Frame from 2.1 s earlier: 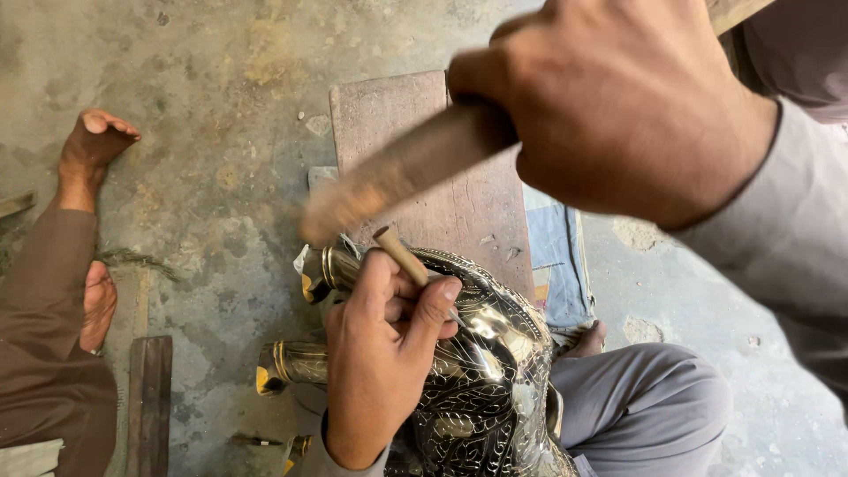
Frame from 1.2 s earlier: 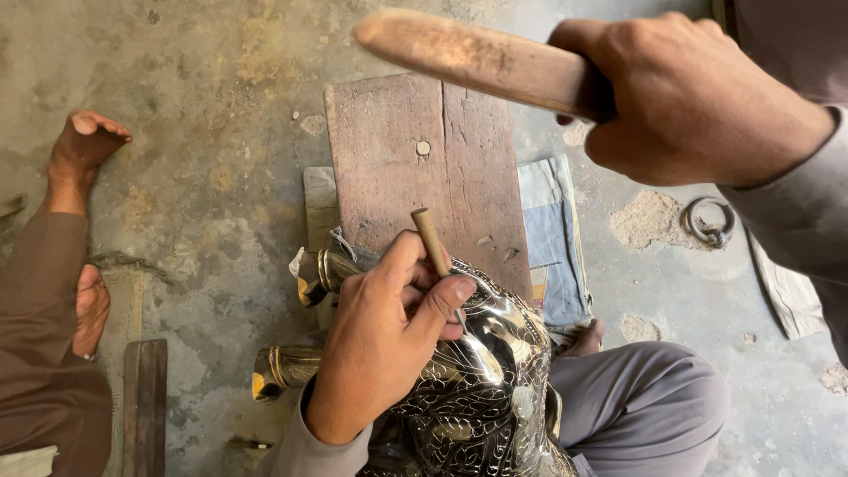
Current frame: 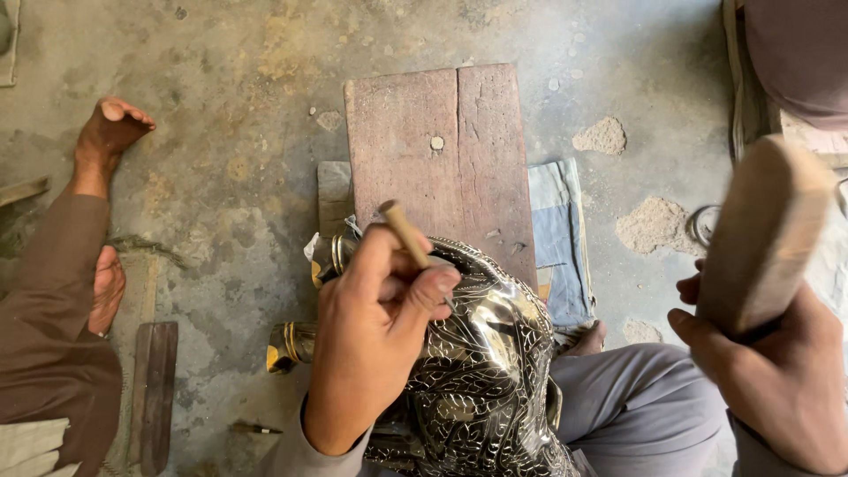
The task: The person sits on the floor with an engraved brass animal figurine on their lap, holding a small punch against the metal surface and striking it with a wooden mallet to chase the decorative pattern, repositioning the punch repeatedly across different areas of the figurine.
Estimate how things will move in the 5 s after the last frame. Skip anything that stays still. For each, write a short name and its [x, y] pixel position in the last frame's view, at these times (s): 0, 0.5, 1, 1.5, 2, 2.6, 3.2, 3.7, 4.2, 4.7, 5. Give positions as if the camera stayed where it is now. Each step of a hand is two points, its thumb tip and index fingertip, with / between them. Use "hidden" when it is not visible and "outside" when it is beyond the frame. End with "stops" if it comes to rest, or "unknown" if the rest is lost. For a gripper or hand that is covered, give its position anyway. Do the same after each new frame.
flat wooden mallet: [745, 291] [561, 87] [507, 138] [534, 141] [622, 58] [651, 91] [663, 137] [578, 152] [563, 224] [666, 105] [661, 86]
small punch with brown handle: [419, 254] [417, 267] [408, 301] [418, 302] [429, 274] [471, 254] [430, 285] [419, 303] [440, 287] [461, 272] [474, 271]
left hand: [453, 264]/[434, 252] [446, 272]/[420, 270] [439, 298]/[409, 293] [456, 300]/[426, 306] [463, 277]/[430, 289] [493, 272]/[470, 253] [456, 294]/[436, 284] [454, 303]/[431, 306] [471, 322]/[449, 321] [487, 286]/[461, 289] [498, 289]/[473, 284]
right hand: [678, 311]/[700, 275] [586, 117]/[574, 72] [486, 130]/[489, 121] [567, 141]/[519, 113] [633, 76]/[561, 16] [676, 105]/[620, 81] [658, 151]/[627, 96] [539, 121]/[540, 140] [550, 203]/[509, 171] [671, 112]/[632, 81] [676, 137]/[643, 80]

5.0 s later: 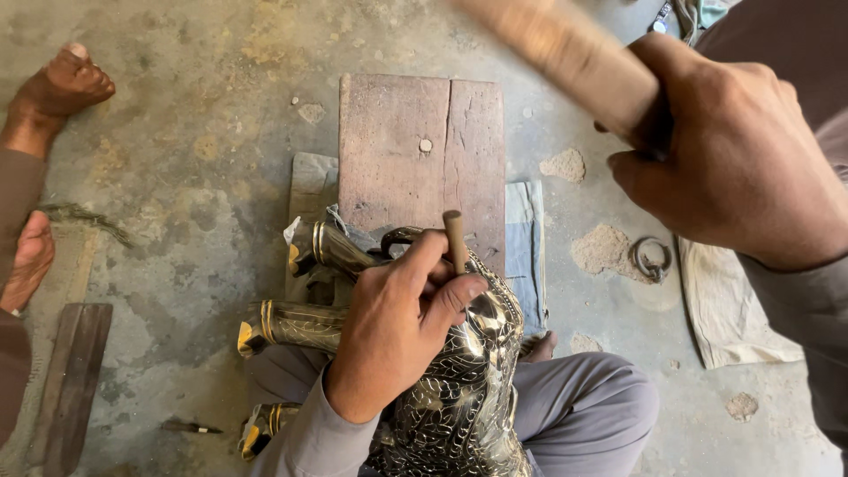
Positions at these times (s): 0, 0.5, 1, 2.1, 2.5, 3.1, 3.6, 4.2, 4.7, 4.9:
flat wooden mallet: [639, 109] [657, 273] [639, 372] [627, 193] [658, 252] [683, 440] [687, 466] [684, 464] [615, 407] [627, 414]
small punch with brown handle: [460, 258] [528, 274] [550, 319] [453, 284] [509, 279] [240, 366] [266, 414] [265, 396] [218, 342] [180, 360]
left hand: [482, 277]/[456, 272] [519, 297]/[517, 278] [518, 321]/[526, 313] [472, 295]/[450, 285] [512, 306]/[493, 284] [270, 365]/[258, 348] [289, 419]/[275, 400] [288, 402]/[261, 367] [240, 342]/[208, 326] [199, 348]/[173, 346]
right hand: [647, 155]/[624, 101] [618, 303]/[628, 266] [620, 372]/[640, 342] [616, 188]/[607, 153] [647, 277]/[654, 233] [646, 442]/[675, 433] [641, 460]/[680, 452] [650, 452]/[676, 468] [596, 393]/[607, 386] [610, 399]/[606, 385]

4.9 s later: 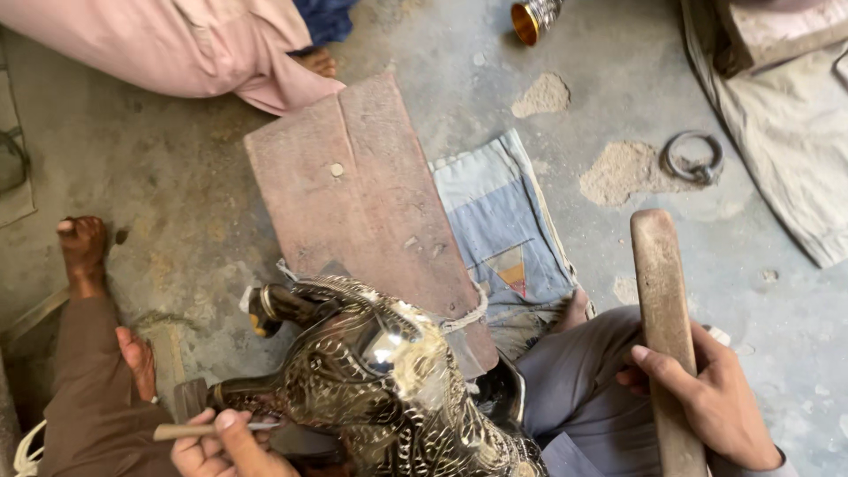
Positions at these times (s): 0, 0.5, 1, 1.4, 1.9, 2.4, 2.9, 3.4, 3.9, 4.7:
flat wooden mallet: [670, 364] [662, 358] [665, 353] [630, 351] [597, 301] [639, 329] [638, 389] [620, 431] [607, 396] [594, 228]
small punch with brown handle: [215, 429] [207, 440] [184, 429] [358, 280] [404, 273] [442, 295] [467, 322] [476, 357] [460, 300] [415, 273]
left hand: [223, 416]/[209, 419] [213, 428]/[202, 427] [211, 420]/[192, 402] [379, 314]/[367, 283] [422, 299]/[404, 278] [445, 326]/[435, 287] [456, 355]/[480, 304] [439, 362]/[477, 351] [457, 333]/[449, 298] [427, 304]/[401, 274]
right hand: [640, 353]/[643, 335] [634, 365]/[637, 340] [636, 347]/[642, 332] [592, 372]/[622, 319] [577, 325]/[559, 276] [596, 352]/[614, 303] [599, 411]/[632, 360] [599, 436]/[631, 394] [592, 407]/[593, 352] [568, 269]/[579, 212]

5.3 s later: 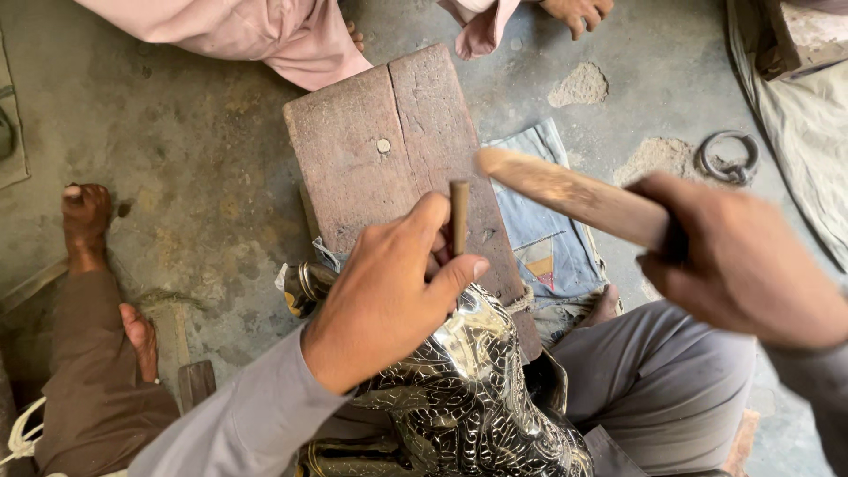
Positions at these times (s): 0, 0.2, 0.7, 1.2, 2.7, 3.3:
flat wooden mallet: [656, 228] [639, 331] [684, 308] [617, 191] [656, 246] [660, 288]
small punch with brown handle: [458, 235] [499, 247] [528, 270] [459, 233] [462, 239] [519, 270]
left hand: [485, 267]/[449, 248] [510, 286]/[499, 241] [513, 301]/[517, 268] [480, 265]/[447, 245] [479, 269]/[454, 241] [514, 306]/[506, 273]
right hand: [649, 259]/[632, 207] [633, 342]/[616, 291] [638, 332]/[657, 291] [613, 223]/[594, 175] [641, 281]/[638, 229] [624, 314]/[634, 270]

